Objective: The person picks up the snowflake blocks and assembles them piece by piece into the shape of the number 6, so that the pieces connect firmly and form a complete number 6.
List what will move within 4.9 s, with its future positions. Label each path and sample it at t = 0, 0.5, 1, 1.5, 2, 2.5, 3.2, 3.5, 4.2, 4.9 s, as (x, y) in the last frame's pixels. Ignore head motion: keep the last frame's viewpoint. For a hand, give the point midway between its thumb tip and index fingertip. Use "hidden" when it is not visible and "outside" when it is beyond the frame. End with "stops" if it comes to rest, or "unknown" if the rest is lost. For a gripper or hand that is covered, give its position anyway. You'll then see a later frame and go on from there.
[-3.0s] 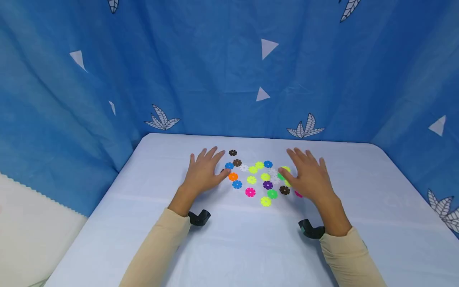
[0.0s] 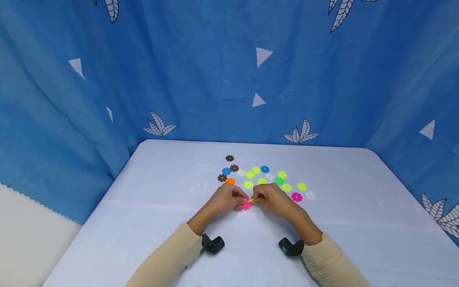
pink snowflake block: (247, 205) (247, 205) (246, 204) (246, 205) (245, 204) (245, 206) (245, 212) (242, 214) stops
green snowflake block: hidden (266, 197) (264, 197) (261, 200) (258, 199) (258, 202) (254, 201) (252, 202) stops
purple snowflake block: hidden hidden hidden hidden hidden hidden hidden hidden (268, 192) (259, 197)
right hand: (252, 205) (258, 202) (266, 198) (261, 199) (258, 198) (258, 200) (254, 198) (252, 197) (270, 194) (261, 198)

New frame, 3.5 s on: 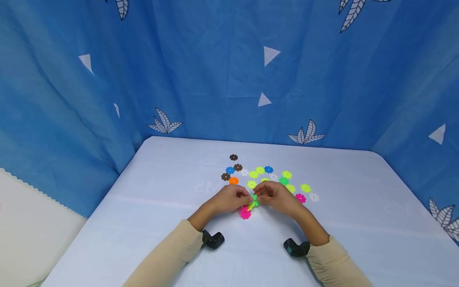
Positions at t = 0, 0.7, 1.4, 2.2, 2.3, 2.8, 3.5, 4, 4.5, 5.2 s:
purple snowflake block: hidden (272, 192) (262, 197) (258, 197) stops
right hand: (256, 197) (273, 195) (265, 198) (260, 200) (259, 200) (258, 202) (258, 204) (256, 204) (269, 199) (282, 198)

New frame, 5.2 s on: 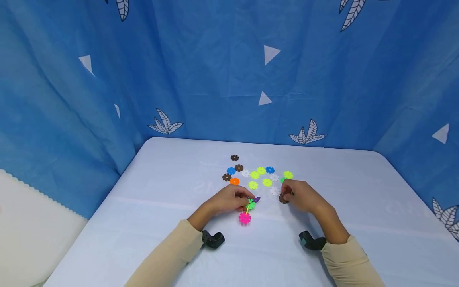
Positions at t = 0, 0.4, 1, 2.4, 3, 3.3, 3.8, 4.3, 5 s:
pink snowflake block: (245, 218) (244, 218) (242, 220) (248, 221) (249, 223) (249, 223) (248, 225) (250, 228) (246, 233)
yellow snowflake block: (247, 210) (247, 210) (246, 213) (248, 213) (249, 215) (249, 215) (249, 217) (249, 219) (245, 224)
green snowflake block: (250, 205) (251, 206) (250, 208) (249, 206) (248, 208) (248, 207) (249, 210) (248, 211) (244, 215)
purple snowflake block: (257, 199) (256, 199) (256, 201) (253, 199) (253, 200) (252, 199) (254, 203) (252, 204) (248, 207)
brown snowflake block: (283, 199) (268, 198) (263, 200) (257, 195) (256, 196) (256, 195) (258, 199) (256, 200) (253, 204)
pink snowflake block: (302, 198) (302, 198) (302, 198) (302, 198) (302, 197) (287, 196) (268, 198) (264, 199) (259, 201)
right hand: (283, 199) (270, 196) (264, 198) (294, 197) (303, 201) (289, 198) (271, 201) (266, 203) (261, 206)

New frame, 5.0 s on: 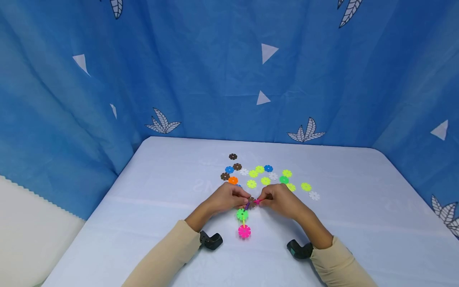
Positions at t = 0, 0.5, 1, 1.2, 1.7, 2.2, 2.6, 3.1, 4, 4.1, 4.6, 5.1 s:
pink snowflake block: (245, 232) (244, 233) (251, 235) (252, 235) (253, 235) (254, 236) (251, 237) (248, 237) (247, 236) (248, 236) (251, 235) (254, 235)
white snowflake block: hidden hidden hidden (274, 190) (271, 195) (264, 198) (264, 198) (263, 201) (261, 201) (261, 201) (260, 199) (259, 198)
right hand: (260, 206) (257, 207) (268, 193) (274, 193) (274, 196) (266, 197) (266, 197) (264, 199) (262, 198) (265, 195) (294, 188) (292, 191)

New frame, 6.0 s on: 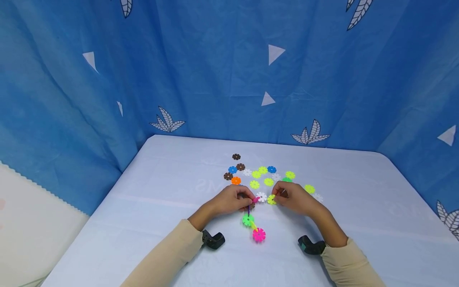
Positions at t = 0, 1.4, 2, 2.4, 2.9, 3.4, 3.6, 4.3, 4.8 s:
pink snowflake block: (259, 235) (269, 241) stops
yellow snowflake block: (254, 227) (261, 235) stops
green snowflake block: (248, 221) (253, 230) stops
purple snowflake block: (249, 212) (251, 220) stops
white snowflake block: (318, 198) (318, 198) (318, 198) (318, 198) (318, 198) (317, 197) (317, 199) (273, 198) (271, 199)
right hand: (275, 200) (267, 204) (265, 205) (270, 199) (319, 199) (320, 201) (320, 200) (275, 197) (273, 198)

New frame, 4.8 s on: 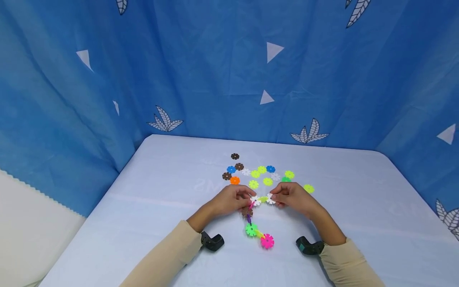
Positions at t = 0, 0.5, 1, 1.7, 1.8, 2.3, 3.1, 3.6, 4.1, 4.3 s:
pink snowflake block: (267, 242) (269, 242) (269, 242) (269, 241) (270, 240) (270, 239) (281, 243) stops
yellow snowflake block: (260, 235) (261, 235) (261, 235) (261, 235) (262, 234) (262, 234) (272, 240) stops
green snowflake block: (252, 230) (253, 231) (252, 231) (253, 231) (253, 231) (253, 229) (262, 239) (261, 242) stops
purple snowflake block: (249, 220) (250, 221) (250, 221) (251, 220) (251, 220) (250, 220) (256, 230) (253, 235) stops
brown snowflake block: (247, 212) (247, 213) (247, 213) (248, 213) (248, 213) (248, 212) (251, 223) (247, 229) stops
pink snowflake block: (251, 205) (251, 205) (251, 206) (251, 205) (251, 205) (251, 205) (252, 214) (246, 219) stops
white snowflake block: (255, 201) (255, 202) (255, 201) (255, 200) (255, 200) (254, 199) (252, 207) (246, 211) stops
yellow snowflake block: (263, 199) (262, 200) (262, 199) (262, 199) (262, 199) (261, 198) (258, 202) (251, 206) stops
white snowflake block: (270, 199) (270, 199) (270, 198) (269, 198) (269, 198) (269, 196) (263, 199) (257, 202) stops
yellow snowflake block: (308, 188) (308, 188) (308, 190) (308, 193) (306, 193) (290, 195) (272, 199) (264, 201) stops
right hand: (272, 198) (270, 198) (289, 190) (311, 197) (309, 198) (292, 199) (271, 204) (265, 208) stops

